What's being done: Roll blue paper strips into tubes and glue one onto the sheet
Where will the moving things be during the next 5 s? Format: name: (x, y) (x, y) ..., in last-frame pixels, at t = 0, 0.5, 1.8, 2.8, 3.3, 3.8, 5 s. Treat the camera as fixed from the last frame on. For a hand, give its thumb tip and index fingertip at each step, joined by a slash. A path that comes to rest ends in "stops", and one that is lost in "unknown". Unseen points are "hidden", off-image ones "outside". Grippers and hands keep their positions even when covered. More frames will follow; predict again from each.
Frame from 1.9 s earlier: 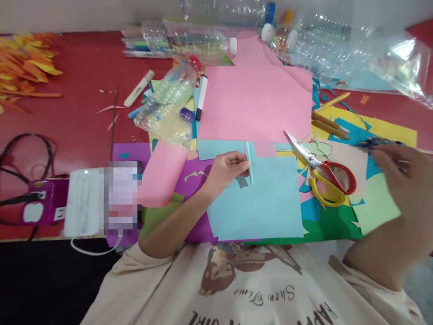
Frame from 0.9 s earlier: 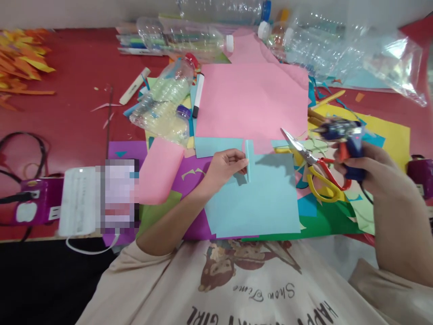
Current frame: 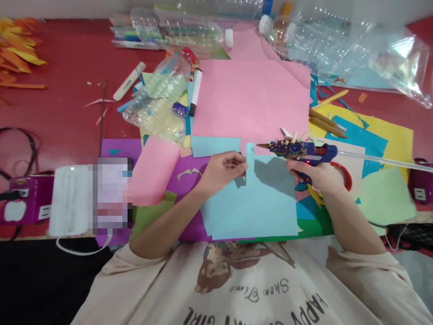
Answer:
light blue paper tube: (250, 163) (251, 166) (246, 158) (237, 150) (234, 147) (245, 155) (244, 158)
blue hot glue gun: (304, 153) (301, 154) (293, 162) (288, 167) (287, 169) (297, 161) hidden
left hand: (251, 168)/(243, 167) (255, 170)/(245, 170) (250, 159)/(239, 162) (238, 152)/(232, 153) (234, 147)/(230, 151) (244, 157)/(238, 159) (245, 159)/(240, 162)
right hand: (286, 162)/(297, 174) (282, 163)/(297, 177) (276, 170)/(289, 178) (273, 176)/(288, 182) (272, 178)/(288, 184) (277, 168)/(288, 176) unknown

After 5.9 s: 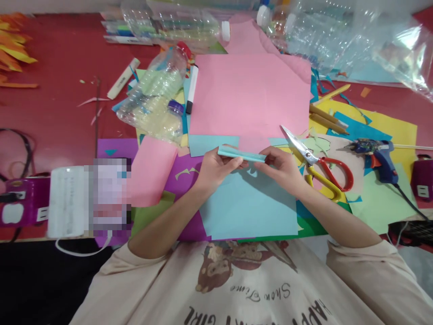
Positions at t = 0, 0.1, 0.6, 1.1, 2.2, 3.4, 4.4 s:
light blue paper tube: (242, 154) (244, 156) (248, 161) stops
left hand: (247, 157)/(239, 157) (248, 159)/(240, 157) (253, 165)/(245, 166) (254, 167)/(246, 163) (244, 164)/(233, 142) (248, 165)/(249, 159) (251, 165)/(248, 163)

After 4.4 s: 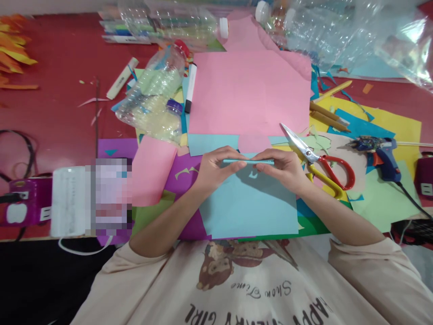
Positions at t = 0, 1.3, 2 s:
left hand: (250, 164)/(247, 162) (244, 160)/(250, 155) (243, 157)/(249, 156)
right hand: (256, 167)/(252, 164) (260, 158)/(257, 155) (262, 158)/(256, 157)

